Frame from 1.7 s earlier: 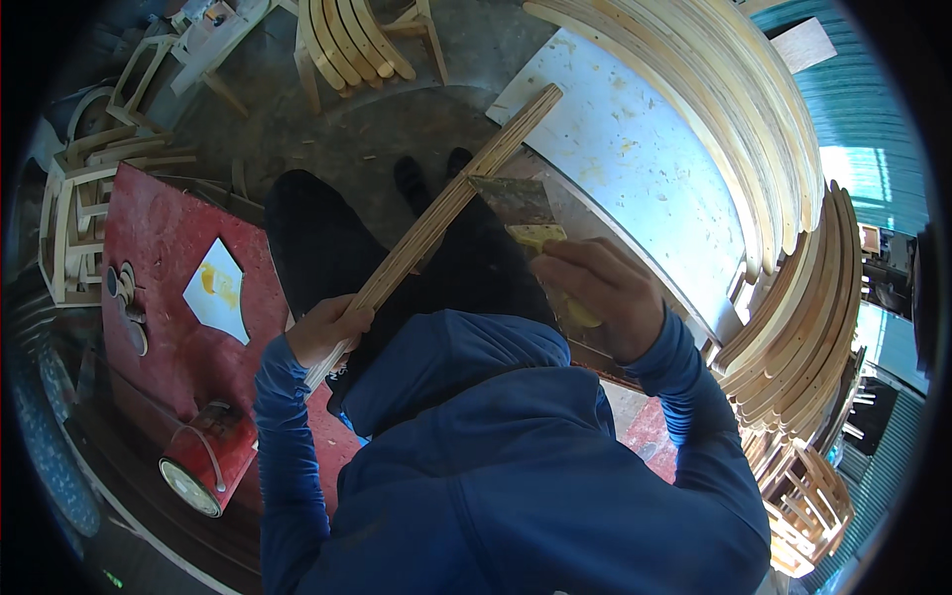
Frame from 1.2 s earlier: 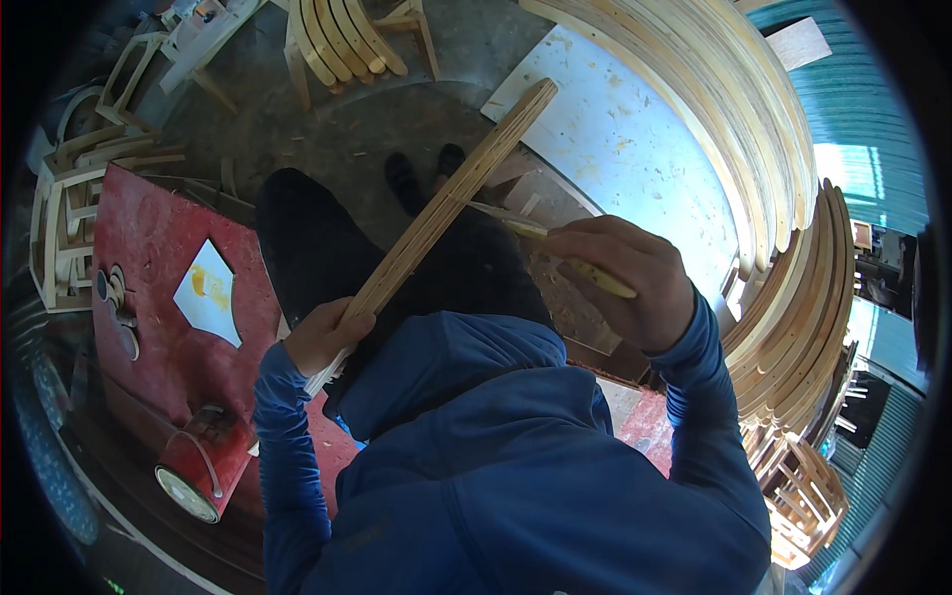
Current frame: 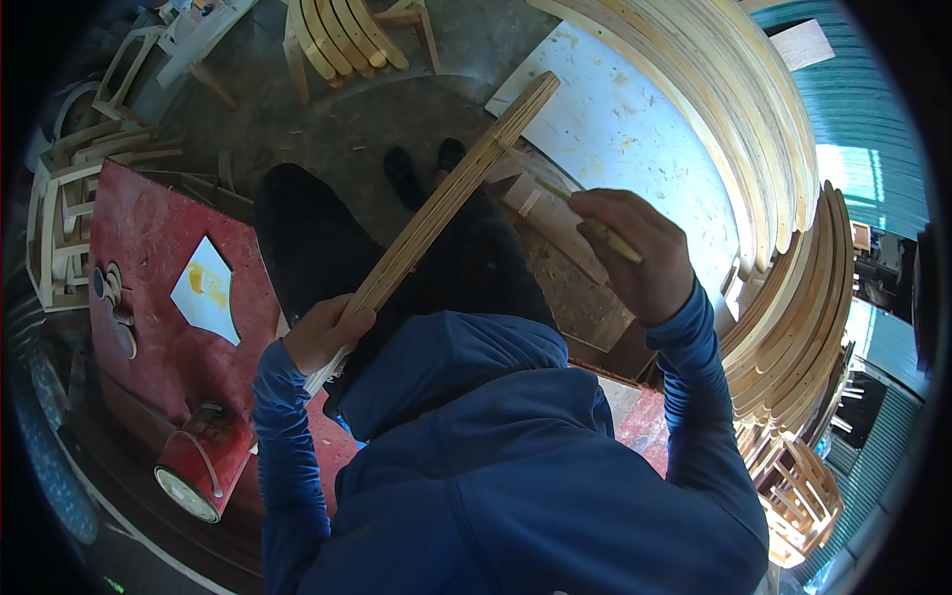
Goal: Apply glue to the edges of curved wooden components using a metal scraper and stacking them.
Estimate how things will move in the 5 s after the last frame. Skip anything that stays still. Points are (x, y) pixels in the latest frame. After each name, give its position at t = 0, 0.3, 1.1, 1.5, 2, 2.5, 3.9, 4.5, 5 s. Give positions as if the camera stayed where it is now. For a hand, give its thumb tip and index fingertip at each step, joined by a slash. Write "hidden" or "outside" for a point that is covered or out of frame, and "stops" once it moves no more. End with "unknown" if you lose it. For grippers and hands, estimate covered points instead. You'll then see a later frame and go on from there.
curved wooden strip: (427, 222) (424, 221) (423, 227) (423, 224) (425, 226) (430, 222) (285, 220) (154, 353) (189, 348)
metal scraper with yellow handle: (559, 192) (551, 210) (579, 201) (573, 186) (580, 166) (586, 157) (555, 118) (460, 75) (500, 57)
left hand: (373, 313)/(366, 327) (367, 312)/(363, 327) (370, 311)/(365, 328) (369, 311)/(365, 327) (370, 310)/(366, 326) (373, 314)/(366, 327) (301, 430)/(286, 410) (281, 490)/(262, 469) (276, 451)/(262, 442)
right hand: (591, 233)/(581, 203) (578, 270)/(569, 234) (639, 194)/(621, 180) (623, 169)/(605, 162) (630, 148)/(613, 143) (607, 176)/(598, 158) (636, 112)/(613, 102) (546, 51)/(522, 44) (568, 42)/(547, 31)

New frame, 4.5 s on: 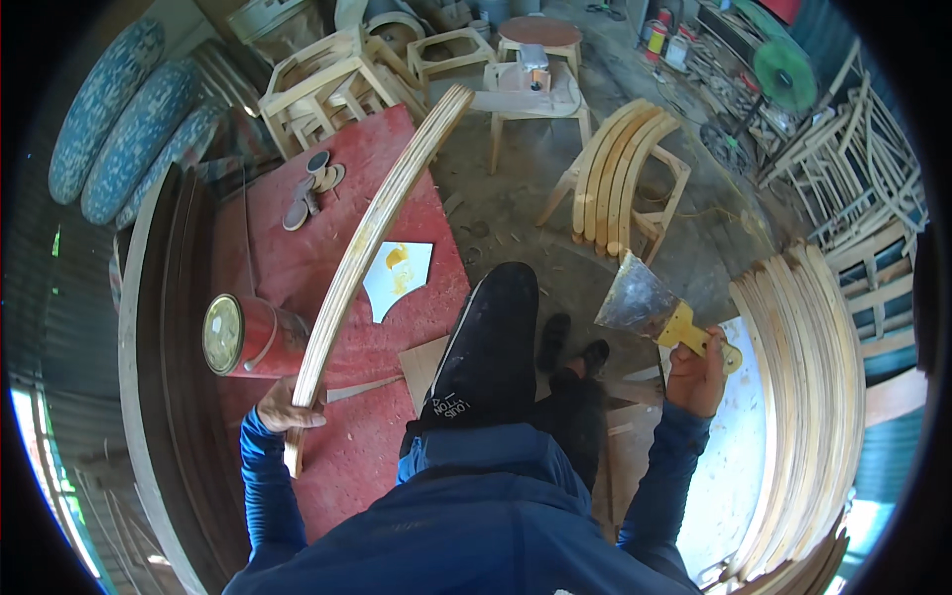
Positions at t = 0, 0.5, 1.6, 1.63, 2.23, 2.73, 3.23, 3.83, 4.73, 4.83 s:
curved wooden strip: (354, 262) (374, 290) (346, 335) (347, 337) (372, 334) (381, 321) stops
metal scraper with yellow handle: (672, 321) (696, 325) (405, 263) (402, 265) (398, 272) (394, 269) (371, 258) (366, 296) (375, 305) (369, 299)
left hand: (324, 424)/(323, 399) (350, 403)/(342, 388) (358, 356)/(359, 353) (360, 361)/(359, 356) (375, 458)/(366, 461) (378, 455)/(372, 457) stops
right hand: (719, 340)/(712, 327) (733, 341)/(728, 326) (423, 268)/(413, 258) (420, 269)/(410, 260) (407, 274)/(399, 268) (403, 278)/(390, 273) (384, 260)/(380, 248) (390, 310)/(370, 304) (398, 321)/(378, 318) (391, 314)/(372, 307)

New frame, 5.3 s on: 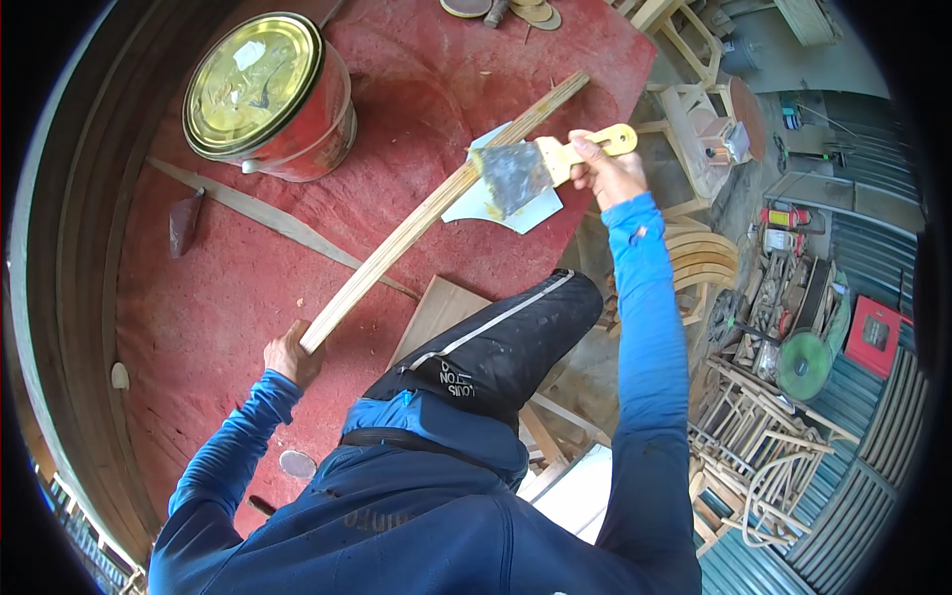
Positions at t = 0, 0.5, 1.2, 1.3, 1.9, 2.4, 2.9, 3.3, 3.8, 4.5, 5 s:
metal scraper with yellow handle: (549, 161) (554, 156) (552, 219) (543, 238) (540, 211) (539, 211) (512, 229) (508, 235) (518, 211) (466, 281) (496, 255)
right hand: (576, 142)/(571, 137) (584, 138)/(581, 135) (557, 246)/(561, 228) (546, 259)/(544, 239) (543, 241)/(537, 219) (552, 251)/(559, 232) (520, 279)/(506, 253) (519, 279)/(510, 252) (519, 249)/(517, 218) (490, 312)/(483, 285) (511, 296)/(517, 275)

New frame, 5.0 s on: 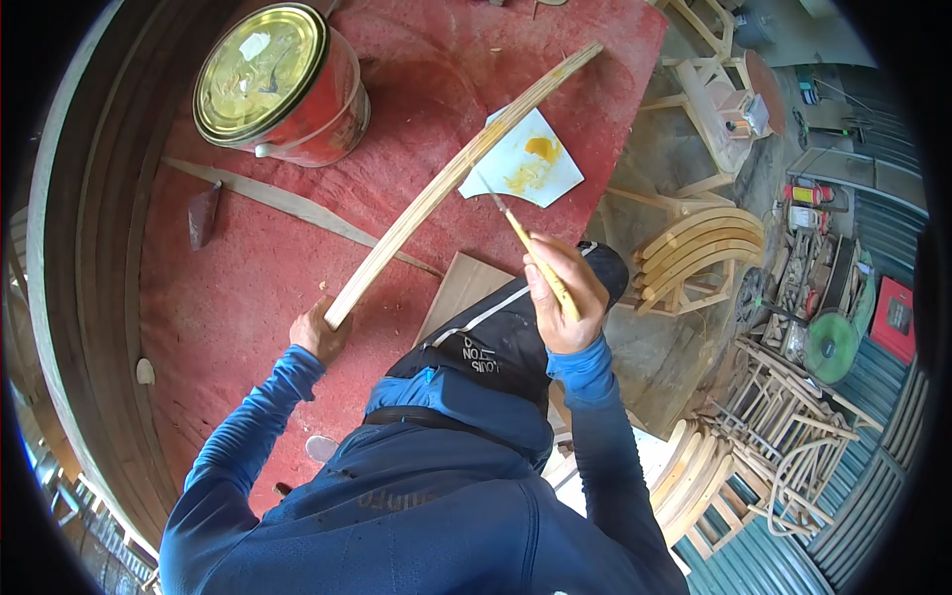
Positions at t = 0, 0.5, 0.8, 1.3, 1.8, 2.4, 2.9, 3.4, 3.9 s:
curved wooden strip: (446, 178) (467, 158) (466, 162) (469, 162) stops
metal scraper with yellow handle: (516, 225) (540, 199) (523, 196) (531, 202) (539, 207) (568, 199) (545, 187) (575, 197) (546, 218)
left hand: (351, 316)/(337, 311) (389, 290)/(374, 280) stops
right hand: (534, 266)/(539, 244) (540, 242)/(548, 215) (517, 247)/(517, 220) (528, 259)/(517, 228) (533, 267)/(522, 236) (571, 226)/(568, 202) (559, 206)/(554, 187) (595, 240)/(601, 216) (557, 270)/(546, 245)

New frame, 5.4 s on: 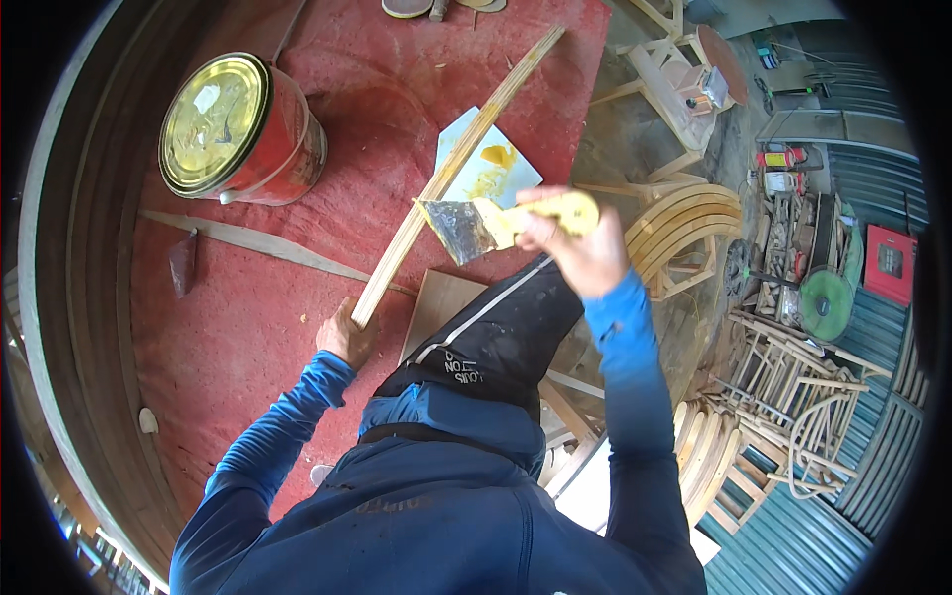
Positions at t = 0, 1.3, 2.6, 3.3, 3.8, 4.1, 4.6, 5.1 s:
curved wooden strip: (443, 177) (419, 180) (426, 211) (425, 207) (427, 211) (431, 210) (429, 210) (440, 217)
metal scraper with yellow handle: (494, 223) (524, 159) (527, 187) (538, 119) (536, 137) (545, 108) (532, 121) (534, 100)
left hand: (374, 317)/(357, 312) (357, 334)/(343, 330) (339, 377)/(327, 373) (338, 376)/(326, 374) (339, 377)/(328, 372) (341, 375)/(329, 371) (341, 376)/(330, 371) (346, 385)/(333, 377)
right hand: (525, 219)/(520, 198) (551, 166)/(542, 150) (555, 213)/(556, 191) (547, 153)/(550, 129) (551, 174)/(538, 143) (564, 132)/(556, 109) (547, 156)/(539, 131) (560, 106)/(547, 89)

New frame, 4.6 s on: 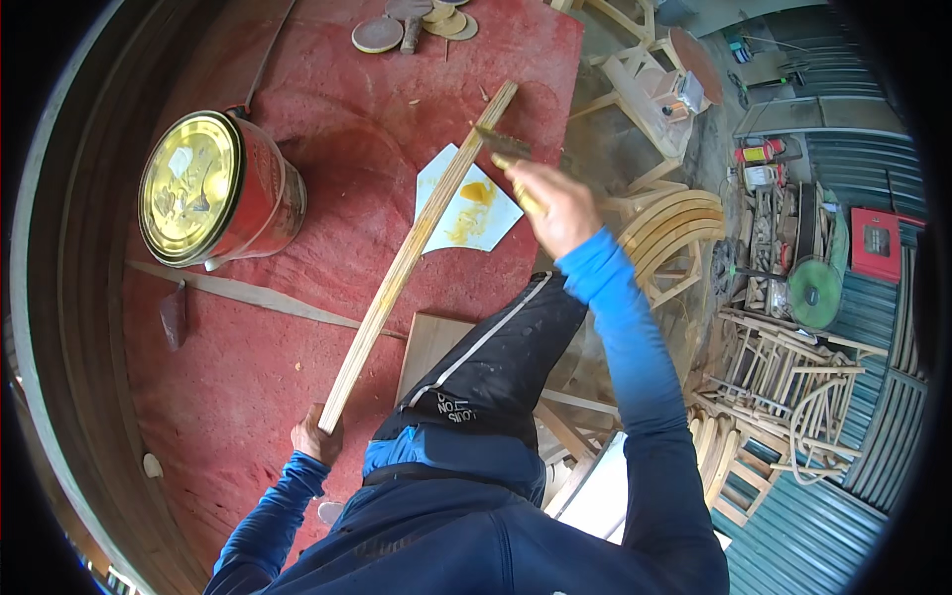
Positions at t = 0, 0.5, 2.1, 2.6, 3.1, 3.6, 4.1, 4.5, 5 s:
curved wooden strip: (411, 247) (422, 253) (402, 253) (394, 256) (406, 212) (392, 229) (409, 205) (439, 214) (464, 282)
metal scraper with yellow handle: (509, 162) (510, 139) (488, 245) (460, 304) (532, 261) (503, 253) (532, 243) (531, 250) (537, 254)
left hand: (338, 417)/(326, 413) (343, 425)/(330, 419) (337, 416)/(325, 413) (336, 415)/(325, 411) (353, 373)/(336, 364) (372, 355)/(359, 330) (372, 353)/(350, 327) (416, 357)/(392, 300) (425, 330)/(454, 301)
right hand: (525, 197)/(517, 172) (536, 144)/(523, 126) (497, 303)/(481, 281) (472, 362)/(457, 333) (532, 300)/(527, 279) (514, 276)/(503, 257) (559, 237)/(554, 237) (564, 263)/(557, 253) (570, 272)/(563, 257)

